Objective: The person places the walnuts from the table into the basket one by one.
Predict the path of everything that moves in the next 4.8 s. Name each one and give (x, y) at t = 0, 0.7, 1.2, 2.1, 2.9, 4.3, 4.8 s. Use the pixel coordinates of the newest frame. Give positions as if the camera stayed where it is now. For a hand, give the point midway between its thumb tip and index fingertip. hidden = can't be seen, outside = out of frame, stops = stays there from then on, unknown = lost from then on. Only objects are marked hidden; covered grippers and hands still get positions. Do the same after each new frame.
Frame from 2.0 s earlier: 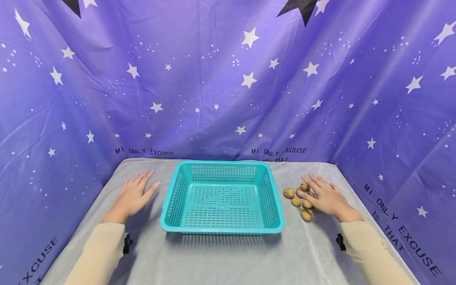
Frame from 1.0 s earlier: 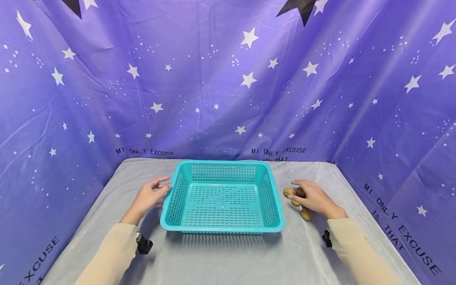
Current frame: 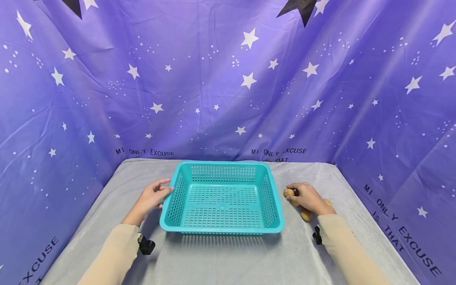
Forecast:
brown walnut: (289, 192) (290, 184) (288, 174) (254, 163) (224, 173) (211, 192) (212, 192)
right hand: (291, 192) (292, 184) (290, 174) (257, 163) (223, 176) (211, 190) (213, 183)

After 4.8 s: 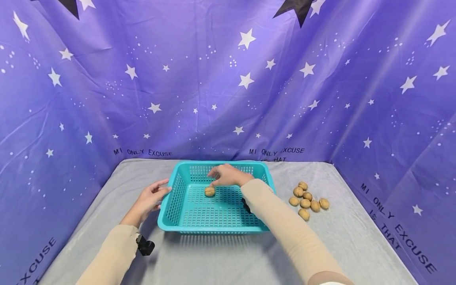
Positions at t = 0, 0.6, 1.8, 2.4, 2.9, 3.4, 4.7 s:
brown walnut: (299, 192) (299, 192) (299, 192) (299, 192) (299, 190) (299, 191) (288, 163)
right hand: (211, 183) (227, 172) (284, 167) (298, 186) (301, 192) (302, 191) (290, 163)

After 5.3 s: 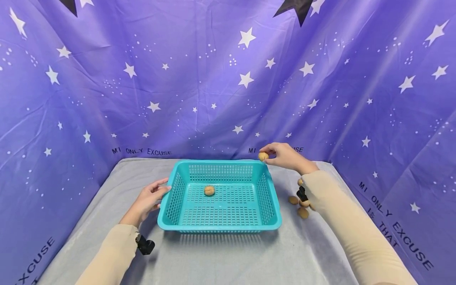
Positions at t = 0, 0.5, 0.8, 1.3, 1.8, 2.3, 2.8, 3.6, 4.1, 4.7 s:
brown walnut: (263, 157) (242, 163) (231, 169) (223, 183) (221, 188) stops
right hand: (266, 157) (243, 164) (232, 171) (224, 185) (221, 189) (220, 187) (220, 184) (239, 168) (268, 159) (294, 163)

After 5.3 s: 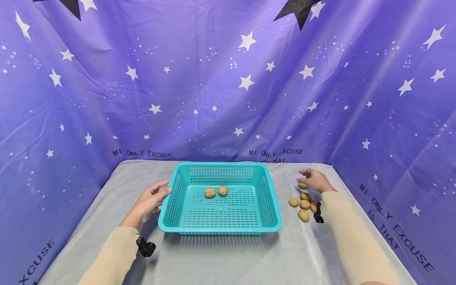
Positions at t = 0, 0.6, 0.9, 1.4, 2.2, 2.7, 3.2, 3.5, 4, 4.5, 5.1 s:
brown walnut: (303, 185) (302, 184) (303, 185) (306, 182) (298, 168) (284, 158) (267, 159) (256, 163) (241, 173) (235, 183) (233, 189)
right hand: (303, 176) (306, 184) (307, 185) (310, 182) (302, 167) (287, 158) (270, 159) (258, 164) (243, 174) (236, 185) (234, 190)

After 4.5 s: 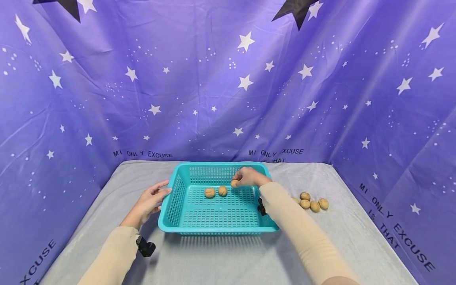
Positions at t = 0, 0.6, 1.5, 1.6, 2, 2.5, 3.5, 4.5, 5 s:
right hand: (236, 184) (234, 190) (235, 182) (235, 181) (238, 175) (253, 167) (288, 177) (295, 202) (296, 203)

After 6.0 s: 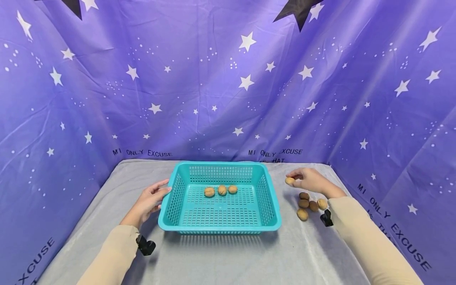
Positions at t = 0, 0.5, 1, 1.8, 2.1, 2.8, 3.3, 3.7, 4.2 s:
brown walnut: (290, 181) (279, 171) (256, 170) (218, 183) (211, 191) (204, 202) stops
right hand: (293, 180) (281, 172) (257, 170) (219, 184) (213, 191) (204, 204) (204, 204) (204, 199) (207, 196)

